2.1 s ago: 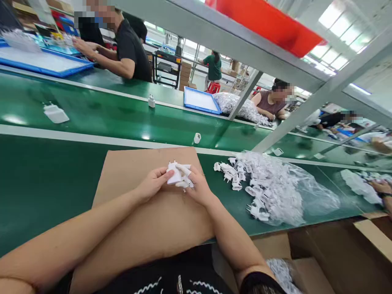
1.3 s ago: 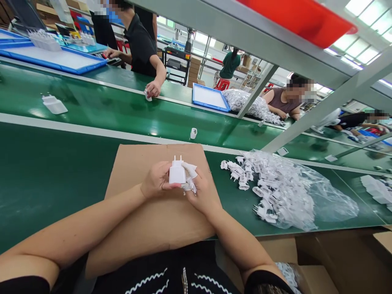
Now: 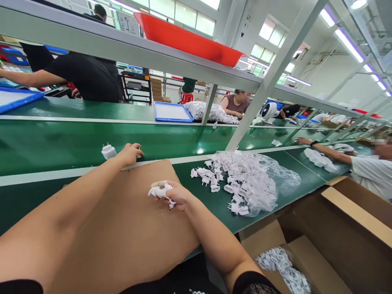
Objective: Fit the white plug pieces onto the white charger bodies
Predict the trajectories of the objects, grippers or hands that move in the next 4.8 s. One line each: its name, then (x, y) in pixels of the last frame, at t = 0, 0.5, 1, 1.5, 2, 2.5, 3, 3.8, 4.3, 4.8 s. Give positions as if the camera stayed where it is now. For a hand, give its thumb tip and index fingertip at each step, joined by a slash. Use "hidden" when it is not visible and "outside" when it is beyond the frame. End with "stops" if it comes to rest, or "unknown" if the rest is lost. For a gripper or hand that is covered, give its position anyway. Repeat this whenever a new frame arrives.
white charger body: (138, 153) (145, 193) (147, 196) (149, 196) (150, 195) (157, 192) (151, 189) (146, 183) (141, 171) (111, 152)
handful of white plug pieces: (162, 194) (165, 191) (161, 191) (159, 193) (157, 193) (160, 191) (168, 184) (180, 176) (190, 174) (186, 171)
left hand: (140, 159)/(143, 157) (155, 194)/(154, 189) (156, 201)/(155, 193) (157, 201)/(156, 194) (156, 201)/(156, 193) (154, 200)/(151, 199) (149, 192)/(150, 192) (146, 186)/(145, 185) (147, 176)/(143, 171) (123, 152)/(112, 148)
right hand: (154, 197)/(152, 187) (159, 197)/(154, 184) (160, 192)/(152, 190) (157, 193)/(153, 184) (160, 194)/(148, 189) (160, 195)/(151, 190) (158, 186)/(161, 170) (175, 176)/(176, 164) (191, 179)/(192, 173) (187, 177)/(185, 173)

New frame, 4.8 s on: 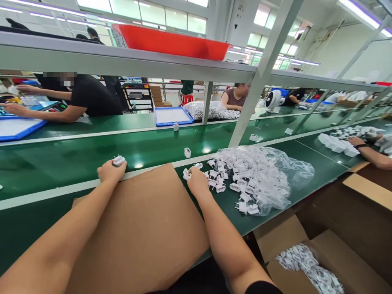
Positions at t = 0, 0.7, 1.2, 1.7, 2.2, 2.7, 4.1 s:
white charger body: (118, 162) (93, 166) stops
white charger body: (187, 153) (183, 153) (159, 176) (126, 211) (114, 213) (103, 220) (90, 231)
handful of white plug pieces: (189, 173) (172, 189) (175, 195) (169, 193) (166, 194) (160, 196) (179, 180)
left hand: (126, 161)/(116, 158) (178, 158)/(183, 150) (166, 176)/(163, 172) (160, 208)/(156, 194) (158, 209)/(157, 196) (159, 208)/(158, 199) (159, 206)/(158, 198)
right hand: (191, 179)/(188, 175) (173, 196)/(174, 184) (177, 202)/(172, 195) (166, 197)/(164, 191) (161, 197)/(159, 189) (156, 197)/(156, 183) (176, 181)/(173, 173)

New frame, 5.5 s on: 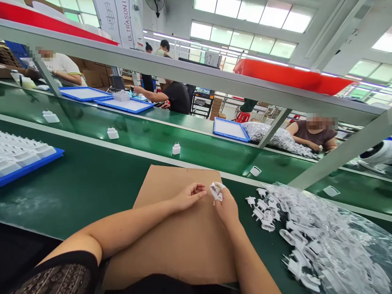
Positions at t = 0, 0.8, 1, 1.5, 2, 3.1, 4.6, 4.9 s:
white charger body: (255, 171) (255, 171) (255, 171) (255, 171) (255, 171) (255, 171) (207, 193) (201, 191)
handful of white plug pieces: (216, 193) (205, 195) (205, 196) (208, 196) (209, 195) (216, 194) (217, 195) (212, 196)
left hand: (205, 192)/(205, 188) (203, 195)/(207, 189) (202, 195)/(205, 189) (204, 194)/(205, 192) (204, 195)/(203, 195) (203, 195)/(202, 192) (208, 203)/(206, 197) (208, 203)/(206, 198)
right hand: (222, 197)/(219, 183) (207, 197)/(205, 187) (207, 198)/(204, 188) (206, 195)/(211, 182) (207, 194)/(205, 191) (214, 193)/(213, 186) (212, 194)/(213, 185) (211, 197)/(205, 191)

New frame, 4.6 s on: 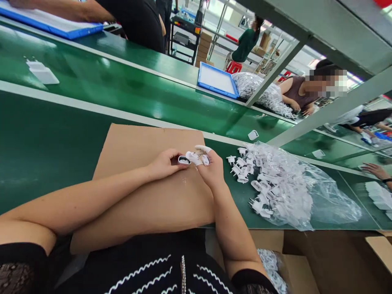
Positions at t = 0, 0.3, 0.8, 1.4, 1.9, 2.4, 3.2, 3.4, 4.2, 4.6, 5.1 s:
white charger body: (184, 160) (174, 158) (170, 157) (181, 163) (180, 134) (159, 106) (65, 75) stops
handful of white plug pieces: (198, 158) (192, 159) (191, 160) (189, 160) (233, 159) (224, 153) (193, 159) (194, 159) (193, 159) (193, 160) (189, 159)
left hand: (188, 166)/(186, 159) (188, 166)/(186, 161) (187, 166)/(189, 157) (186, 165)/(184, 157) (182, 139)/(179, 136) (166, 111)/(160, 105) (185, 153)/(189, 154) (186, 153)/(183, 154) (184, 160)/(182, 162) stops
right hand: (192, 157)/(194, 148) (191, 160)/(185, 154) (193, 163)/(184, 156) (192, 165)/(185, 157) (236, 162)/(235, 156) (223, 155)/(224, 149) (189, 158)/(186, 152) (190, 160)/(188, 152) (190, 162)/(188, 151) (189, 162)/(186, 152) (190, 162)/(184, 152)

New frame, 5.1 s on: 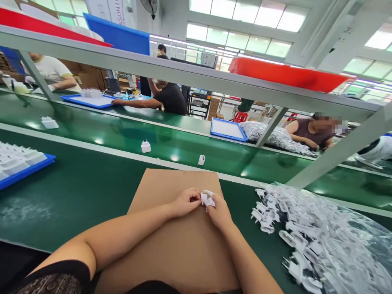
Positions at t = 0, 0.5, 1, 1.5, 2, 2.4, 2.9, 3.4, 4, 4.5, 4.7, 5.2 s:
white charger body: (202, 160) (202, 160) (196, 157) (205, 194) (195, 208) (191, 201) (187, 199) (192, 200) (198, 207) (199, 172) (193, 156) (183, 153)
handful of white plug pieces: (207, 199) (208, 198) (207, 200) (220, 197) (222, 197) (209, 204) (207, 205) (206, 206) (207, 205) (232, 201) (233, 202) (243, 196)
left hand: (201, 203)/(201, 205) (199, 183)/(196, 186) (194, 162)/(195, 156) (206, 203)/(201, 193) (205, 216)/(203, 206) (204, 213)/(201, 206) (203, 213)/(204, 202) (201, 210)/(203, 203) (201, 213)/(203, 204) (196, 175)/(195, 171) (189, 159)/(187, 156) (190, 164)/(183, 152)
right hand: (208, 203)/(202, 192) (208, 199)/(204, 191) (206, 202)/(204, 193) (216, 195)/(214, 190) (218, 197)/(217, 190) (210, 209)/(200, 197) (210, 210)/(200, 198) (211, 210)/(202, 205) (202, 205)/(199, 200) (235, 190)/(232, 189) (236, 192)/(235, 191) (244, 186)/(241, 185)

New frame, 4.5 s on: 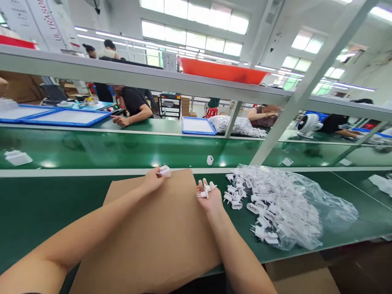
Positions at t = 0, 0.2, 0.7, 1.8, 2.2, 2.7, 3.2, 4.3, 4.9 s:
white charger body: (164, 171) (159, 158) (145, 157) (105, 160) stops
white charger body: (210, 160) (210, 160) (210, 160) (210, 160) (210, 160) (210, 160) (210, 160) (163, 177) (166, 208)
handful of white plug pieces: (205, 191) (206, 192) (214, 184) (213, 191) (210, 186) (220, 178) (203, 180) (190, 193) (187, 203)
left hand: (169, 176)/(168, 172) (160, 162)/(158, 159) (162, 166)/(152, 156) (172, 192)/(174, 186) (175, 193)/(175, 187) (176, 193)/(176, 188) (175, 194)/(177, 190) (167, 177)/(166, 172) (170, 208)/(176, 198)
right hand: (207, 180)/(203, 181) (207, 182)/(206, 182) (214, 175)/(212, 175) (210, 198)/(214, 192) (205, 194)/(208, 190) (222, 171)/(217, 170) (203, 175)/(200, 171) (188, 187)/(187, 187) (177, 198)/(179, 197)

